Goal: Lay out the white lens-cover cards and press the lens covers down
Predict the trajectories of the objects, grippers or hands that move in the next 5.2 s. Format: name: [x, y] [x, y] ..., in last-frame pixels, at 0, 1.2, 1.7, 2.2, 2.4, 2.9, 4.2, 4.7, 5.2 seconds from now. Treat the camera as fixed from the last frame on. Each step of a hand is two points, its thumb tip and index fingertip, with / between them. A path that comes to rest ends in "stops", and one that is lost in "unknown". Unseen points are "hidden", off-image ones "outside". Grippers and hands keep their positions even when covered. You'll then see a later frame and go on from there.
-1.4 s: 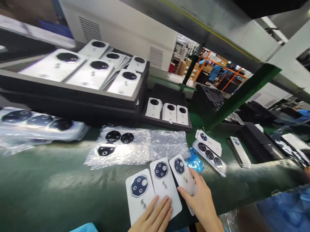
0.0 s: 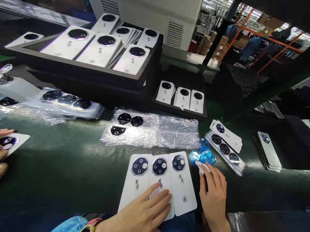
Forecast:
small white wiping cloth: [200, 167] hidden [185, 140] stops
blue protective film: [179, 162] [179, 162] [177, 163] [177, 163] [178, 163] [178, 163] [205, 158] [204, 155] hidden
left hand: [165, 231]/[173, 205] [182, 220]/[194, 210] [183, 218]/[194, 209] [185, 225]/[197, 207] [185, 225]/[194, 205] [185, 219]/[194, 205] [179, 218]/[190, 203] stops
right hand: [199, 175]/[197, 166] [179, 149]/[177, 155] [179, 152]/[176, 159] [178, 153]/[177, 158] [176, 153]/[177, 156] [182, 154]/[177, 157] [211, 159]/[211, 166] [213, 152]/[210, 154] [157, 154]/[156, 160]

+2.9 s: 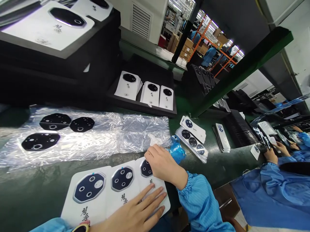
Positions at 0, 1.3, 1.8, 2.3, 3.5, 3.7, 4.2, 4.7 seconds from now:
blue protective film: [146, 168] [175, 156] [175, 153] hidden hidden hidden hidden hidden
blue protective film: [122, 179] [122, 179] [122, 179] [122, 179] [119, 181] [124, 194] [173, 157] [173, 155]
left hand: [155, 231]/[165, 210] outside/[161, 209] outside/[164, 209] outside/[163, 208] [148, 226]/[164, 209] [147, 231]/[159, 217] outside/[164, 211] outside/[164, 214]
right hand: [151, 157]/[146, 161] [180, 156]/[181, 162] [182, 148]/[180, 150] [117, 165]/[116, 173] [128, 178]/[120, 185] [137, 194]/[127, 205] [175, 155]/[178, 160] [177, 152]/[176, 152]

